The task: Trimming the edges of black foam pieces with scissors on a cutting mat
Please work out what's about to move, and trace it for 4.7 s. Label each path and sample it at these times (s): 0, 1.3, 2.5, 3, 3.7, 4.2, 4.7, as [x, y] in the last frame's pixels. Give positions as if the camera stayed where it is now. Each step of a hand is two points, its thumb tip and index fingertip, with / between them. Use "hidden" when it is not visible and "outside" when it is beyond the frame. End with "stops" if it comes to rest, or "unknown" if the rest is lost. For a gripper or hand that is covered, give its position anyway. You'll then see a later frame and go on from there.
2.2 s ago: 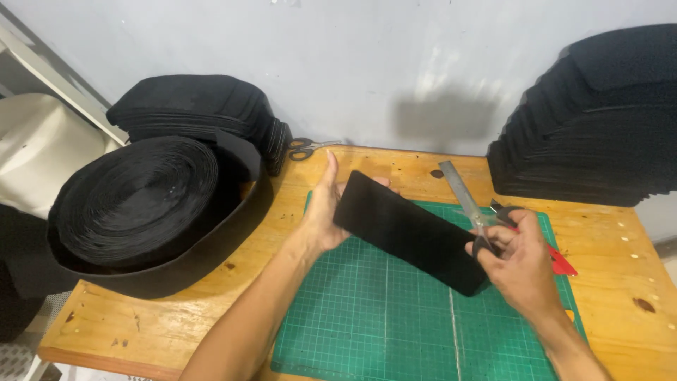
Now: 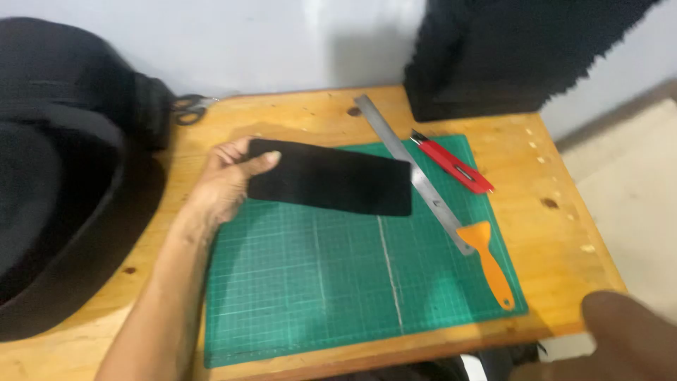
black rectangular foam strip: [329, 178] [363, 196] [370, 202] [373, 206] [371, 210] [374, 208] [349, 189]
black-handled scissors: hidden [454, 194] [419, 226] [417, 214] [433, 201] [428, 216] [448, 193]
left hand: [283, 157]/[279, 147] [378, 190]/[365, 174] [385, 197]/[374, 181] [388, 204]/[378, 186] [377, 192]/[367, 175] [385, 202]/[373, 178] [358, 178]/[343, 155]

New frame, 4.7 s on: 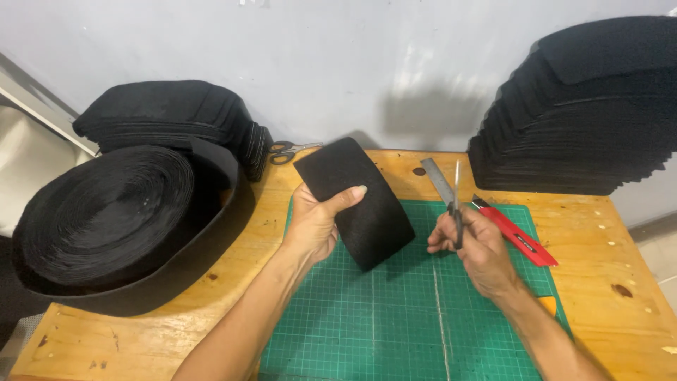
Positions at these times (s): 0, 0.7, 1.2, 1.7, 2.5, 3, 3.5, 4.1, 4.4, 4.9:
black rectangular foam strip: [357, 201] [373, 209] [359, 195] [359, 197] [357, 196] [361, 197] [360, 198] [363, 199] [368, 203] [373, 188]
black-handled scissors: [456, 206] [430, 225] [436, 224] [440, 218] [429, 228] [420, 233] [428, 235] [433, 228] [459, 212] [461, 205]
left hand: [366, 191]/[351, 168] [387, 207]/[373, 183] [384, 205]/[367, 175] [384, 207]/[370, 180] [384, 206]/[371, 177] [385, 207]/[372, 180] [382, 207]/[371, 181] [385, 207]/[373, 180] [389, 208]/[379, 184] [352, 175]/[347, 161]
right hand: [444, 218]/[439, 228] [412, 246]/[427, 227] [425, 241]/[431, 242] [422, 236]/[428, 232] [417, 247]/[424, 247] [408, 252]/[419, 258] [413, 248]/[421, 260] [425, 236]/[428, 252] [431, 231]/[438, 219] [443, 221]/[466, 205]

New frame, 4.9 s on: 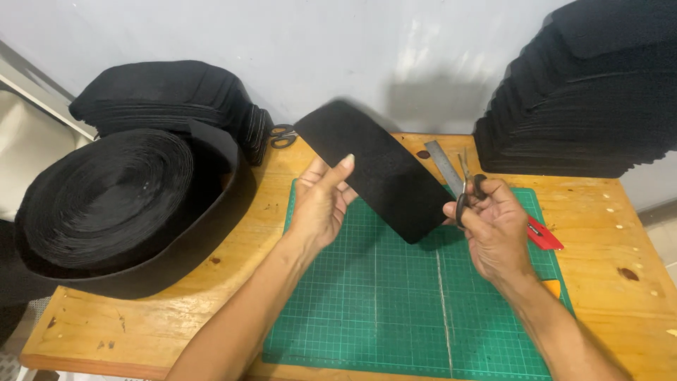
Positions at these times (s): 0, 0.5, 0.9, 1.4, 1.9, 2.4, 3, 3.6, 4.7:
black rectangular foam strip: [376, 171] [399, 216] [377, 260] [364, 234] [381, 233] [370, 193] [359, 222] [346, 249] [332, 260]
black-handled scissors: [467, 188] [473, 177] [459, 186] [458, 184] [472, 178] [455, 193] [394, 238] [430, 211] [420, 214]
left hand: [354, 158]/[349, 144] [369, 187]/[346, 137] [406, 233]/[405, 221] [384, 197]/[377, 198] [395, 215]/[391, 194] [372, 171]/[357, 157] [363, 172]/[349, 159] [380, 193]/[375, 187] [372, 188]/[369, 189]
right hand: [447, 205]/[472, 189] [461, 198]/[483, 180] [447, 205]/[465, 186] [444, 210]/[463, 189] [453, 199]/[475, 183] [441, 205]/[437, 205] [398, 263]/[403, 244] [427, 238]/[445, 228] [414, 238]/[437, 235]

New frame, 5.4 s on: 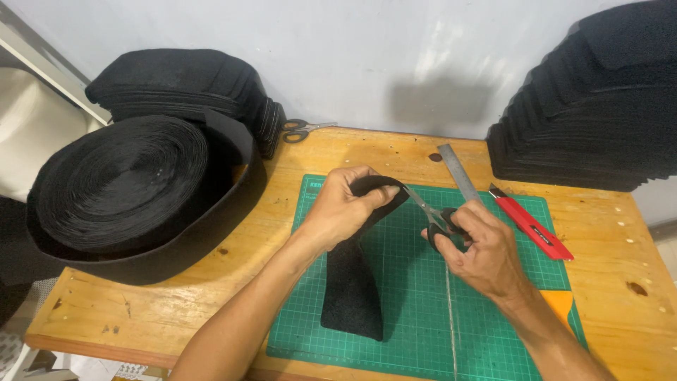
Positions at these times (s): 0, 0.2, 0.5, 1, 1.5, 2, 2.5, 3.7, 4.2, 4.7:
black rectangular foam strip: [349, 259] [350, 259] [343, 263] [340, 265] [337, 257] [335, 263] [338, 265] [341, 270] [344, 272] [346, 280]
black-handled scissors: [434, 216] [435, 215] [435, 213] [430, 218] [449, 208] [432, 226] [431, 228] [429, 229] [434, 224] [431, 231]
left hand: [395, 191]/[393, 192] [395, 192]/[393, 193] [397, 194]/[395, 196] [397, 198]/[393, 201] [382, 194]/[383, 196] [385, 206]/[384, 205] [388, 213]/[387, 212] [393, 220]/[393, 219] [396, 224]/[397, 223] [405, 233]/[407, 233]
right hand: [432, 233]/[450, 235] [434, 230]/[452, 235] [429, 236]/[452, 235] [432, 238]/[448, 237] [435, 231]/[456, 234] [427, 252]/[452, 248] [434, 247]/[453, 249] [430, 252]/[448, 248] [432, 251]/[452, 244] [427, 246]/[450, 248]

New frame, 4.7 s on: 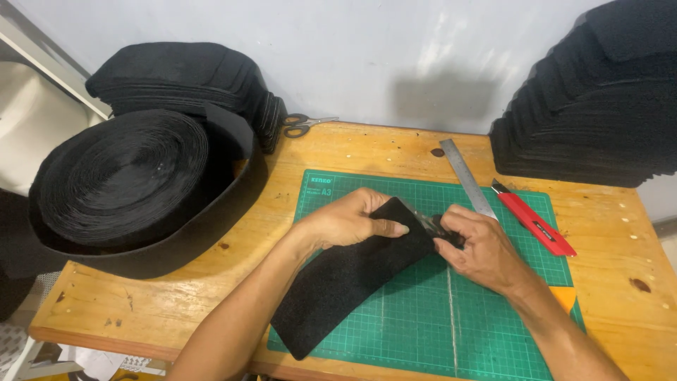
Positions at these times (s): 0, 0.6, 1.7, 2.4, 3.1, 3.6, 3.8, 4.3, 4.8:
black rectangular foam strip: [347, 275] [348, 252] [405, 222] [384, 186] [392, 182] [402, 215] [397, 228] [359, 216] [366, 235]
black-handled scissors: [433, 226] [442, 211] [457, 202] [499, 182] [481, 190] [462, 191] [461, 196] [459, 202] [440, 209]
left hand: [407, 229]/[408, 228] [389, 189]/[387, 186] [375, 156]/[363, 149] [375, 151]/[364, 140] [405, 187]/[394, 162] [401, 192]/[362, 127] [437, 243]/[438, 210] [388, 167]/[379, 173] [408, 197]/[407, 195]
right hand: [428, 241]/[452, 243] [438, 236]/[461, 235] [437, 223]/[444, 214] [491, 188]/[478, 212] [457, 206]/[483, 191] [449, 215]/[470, 191] [448, 222]/[470, 197] [442, 226]/[455, 221] [437, 233]/[453, 231]

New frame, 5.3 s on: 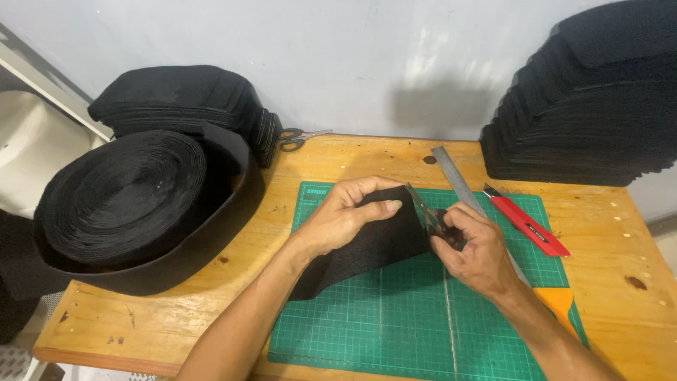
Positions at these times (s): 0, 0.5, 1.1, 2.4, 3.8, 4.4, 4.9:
black rectangular foam strip: [358, 246] [357, 246] [354, 246] [344, 250] [331, 259] [335, 231] [320, 212]
black-handled scissors: [429, 217] [436, 216] [450, 212] [424, 223] [419, 235] [458, 205] [446, 250]
left hand: [400, 205]/[410, 188] [396, 205]/[407, 188] [395, 208]/[400, 199] [381, 220]/[389, 212] [370, 240]/[388, 227] [372, 188]/[358, 194] [332, 155]/[321, 162]
right hand: [432, 237]/[444, 236] [434, 232]/[448, 237] [435, 229]/[451, 237] [432, 246]/[446, 237] [429, 247]/[442, 242] [441, 232]/[473, 232] [458, 277]/[472, 259]

